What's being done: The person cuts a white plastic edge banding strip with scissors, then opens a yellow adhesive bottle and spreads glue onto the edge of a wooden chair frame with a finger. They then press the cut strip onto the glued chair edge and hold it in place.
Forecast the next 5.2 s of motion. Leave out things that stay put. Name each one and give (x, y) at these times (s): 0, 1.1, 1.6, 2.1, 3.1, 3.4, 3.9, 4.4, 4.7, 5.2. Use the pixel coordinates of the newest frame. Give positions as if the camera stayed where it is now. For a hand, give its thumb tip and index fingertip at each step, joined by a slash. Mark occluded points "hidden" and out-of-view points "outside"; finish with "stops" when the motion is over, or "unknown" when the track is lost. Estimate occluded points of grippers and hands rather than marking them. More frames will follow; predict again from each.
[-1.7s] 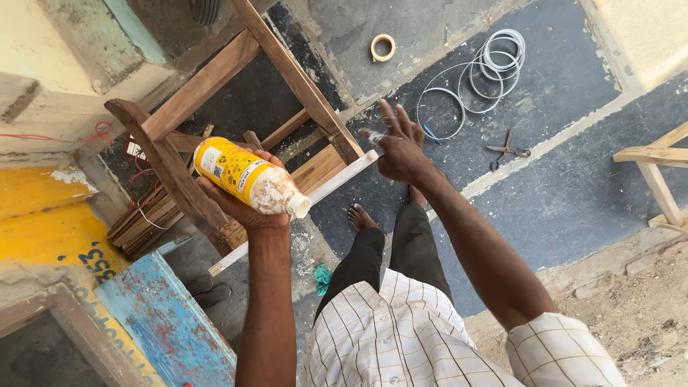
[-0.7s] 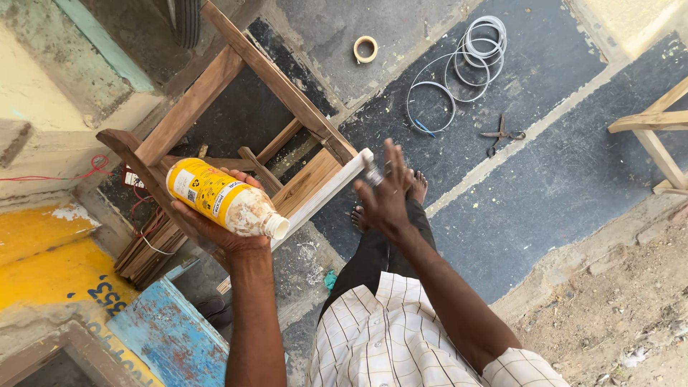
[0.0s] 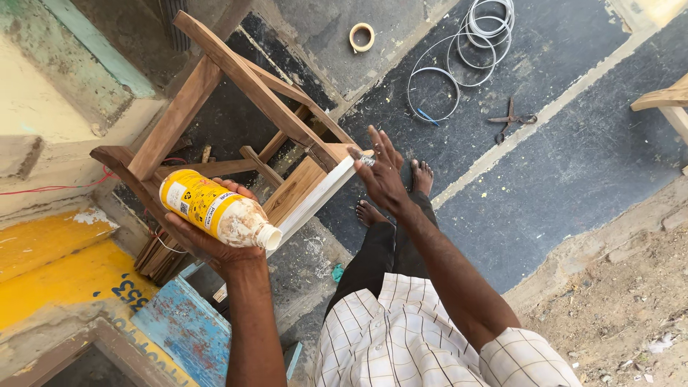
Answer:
yellow adhesive bottle: (217, 210) (205, 226) (180, 256) (137, 293) (138, 301) (136, 300) (142, 298) (138, 306) (128, 308) (116, 319)
left hand: (158, 220)/(203, 180) (151, 239)/(187, 194) (128, 277)/(158, 230) (87, 312)/(116, 273) (89, 319)/(118, 283) (90, 317)/(117, 282) (98, 316)/(121, 282) (93, 325)/(118, 290) (82, 327)/(106, 293) (72, 338)/(94, 301)
right hand: (364, 163)/(356, 148) (320, 222)/(323, 190) (317, 217)/(322, 185) (309, 219)/(319, 188) (319, 205)/(331, 168) (302, 225)/(314, 195) (343, 191)/(327, 181) (335, 233)/(316, 194) (295, 279)/(271, 245) (292, 277)/(280, 248)

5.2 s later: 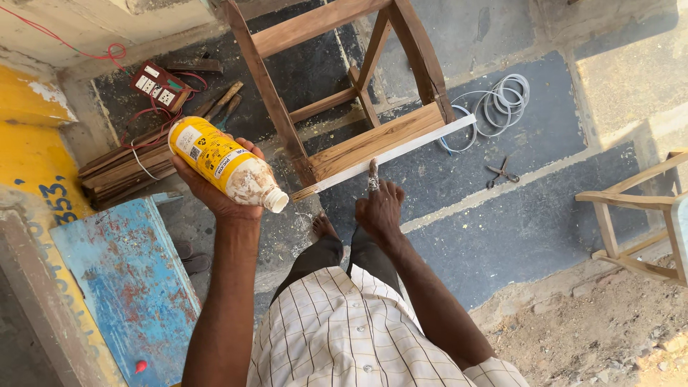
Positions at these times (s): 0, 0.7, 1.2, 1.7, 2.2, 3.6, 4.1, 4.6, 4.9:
yellow adhesive bottle: (224, 163) (212, 178) (221, 170) (238, 168) (231, 171) (211, 172) (215, 176) (210, 179) (210, 179)
left hand: (168, 162)/(215, 134) (159, 176)/(204, 153) (172, 166)/(214, 145) (184, 161)/(231, 141) (175, 165)/(226, 141) (153, 175)/(199, 145) (158, 176)/(204, 148) (155, 182)/(197, 150) (154, 181)/(197, 151)
right hand: (357, 210)/(358, 180) (424, 173)/(445, 135) (433, 157)/(463, 121) (420, 183)/(415, 159) (370, 211)/(362, 188) (330, 221)/(336, 201) (341, 201)/(347, 204) (340, 205)/(334, 169) (346, 193)/(340, 158)

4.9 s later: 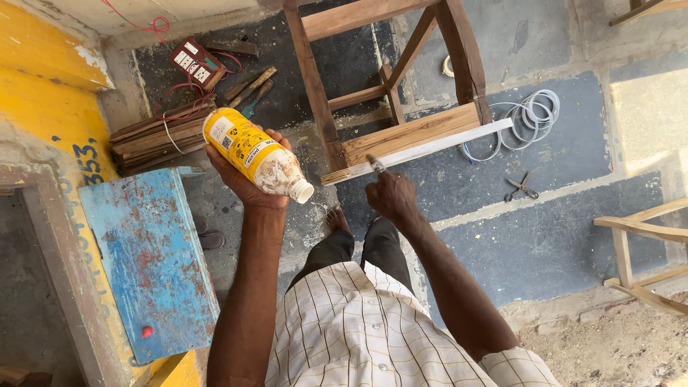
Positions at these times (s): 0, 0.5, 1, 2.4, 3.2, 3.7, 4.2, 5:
yellow adhesive bottle: (255, 154) (255, 158) (240, 194) (261, 233) (265, 209) (279, 221) (292, 232) (329, 290)
left hand: (203, 149)/(247, 125) (203, 158)/(246, 133) (188, 205)/(222, 173) (222, 249)/(248, 213) (223, 213)/(264, 187) (319, 158)/(344, 148) (280, 255)/(299, 234) (310, 293)/(314, 279)
right hand: (376, 186)/(373, 152) (386, 168)/(377, 165) (391, 149)/(389, 148) (383, 176)/(394, 143) (458, 152)/(464, 129) (568, 148)/(566, 146) (575, 257)/(539, 251) (332, 269)/(320, 248)

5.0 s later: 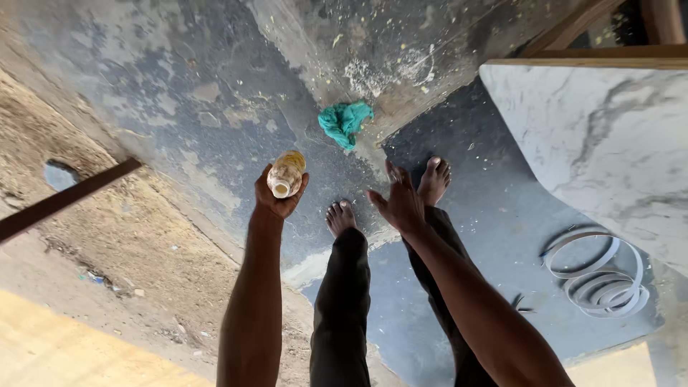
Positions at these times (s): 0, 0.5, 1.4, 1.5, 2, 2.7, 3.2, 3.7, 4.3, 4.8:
yellow adhesive bottle: (286, 175) (301, 167) (301, 167) (301, 167) (301, 167) (301, 167) (301, 167) (261, 145) (256, 150) (251, 155)
green cloth rag: (344, 123) (377, 178) outside outside outside (439, 319) (419, 301) (409, 320) (405, 303) (408, 308)
left hand: (268, 147)/(294, 141) (243, 183)/(256, 191) outside outside outside (429, 378)/(437, 338) (268, 154)/(273, 172) (276, 136)/(242, 138) (277, 172)/(249, 163) (259, 169)/(247, 142)
right hand: (352, 182)/(382, 135) (369, 172)/(365, 165) outside outside outside outside (404, 299)/(413, 318) (397, 310)/(392, 305) (386, 301)/(391, 286) (391, 303)/(391, 294)

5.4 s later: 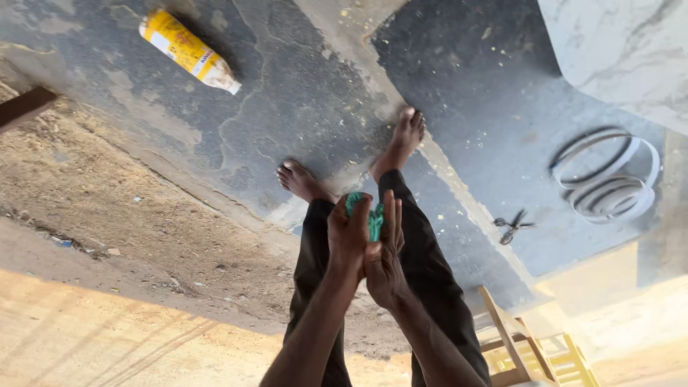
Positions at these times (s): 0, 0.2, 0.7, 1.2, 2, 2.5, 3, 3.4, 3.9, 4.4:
green cloth rag: (368, 216) (364, 217) (334, 203) (369, 190) stops
coiled white edge banding strip: (607, 177) (607, 177) (607, 177) (607, 177) (607, 177) (582, 195) (625, 191) (662, 196) outside outside
left hand: (368, 199)/(374, 206) (360, 200)/(368, 198) (474, 304)/(455, 289) (582, 365)/(565, 308) (616, 295)/(586, 279) (593, 188)/(574, 187) (619, 172)/(606, 182) (680, 175)/(662, 170) outside outside
right hand: (379, 240)/(392, 195) (387, 301)/(404, 225) (403, 386)/(420, 362) outside (634, 334)/(646, 312) (622, 173)/(632, 172) (684, 140)/outside outside outside outside

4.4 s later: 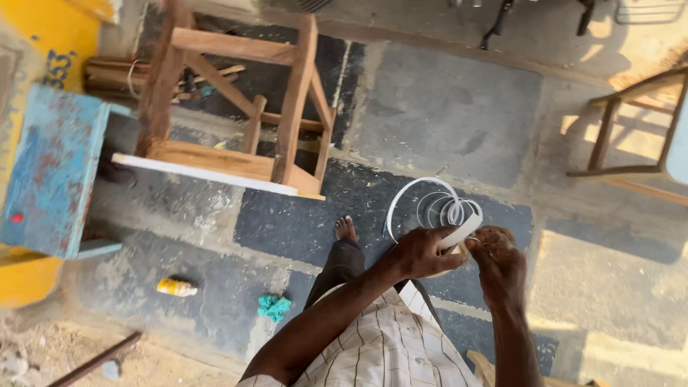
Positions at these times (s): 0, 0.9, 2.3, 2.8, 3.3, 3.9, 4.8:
coiled white edge banding strip: (434, 209) (418, 214) (408, 213) (384, 202) (388, 199) (412, 204) (417, 198)
masking tape roll: (456, 252) (425, 258) (333, 179) (264, 147) stops
left hand: (460, 260)/(460, 230) (451, 244)/(445, 245) (323, 202)/(342, 200) (305, 219)/(320, 220) (358, 198)/(361, 183) (403, 197)/(406, 201) (409, 197)/(413, 196)
right hand: (468, 242)/(468, 239) (490, 228)/(487, 232) (351, 174)/(350, 157) (282, 159)/(268, 147) (364, 179)/(348, 160) (400, 181)/(384, 139) (411, 183)/(410, 139)

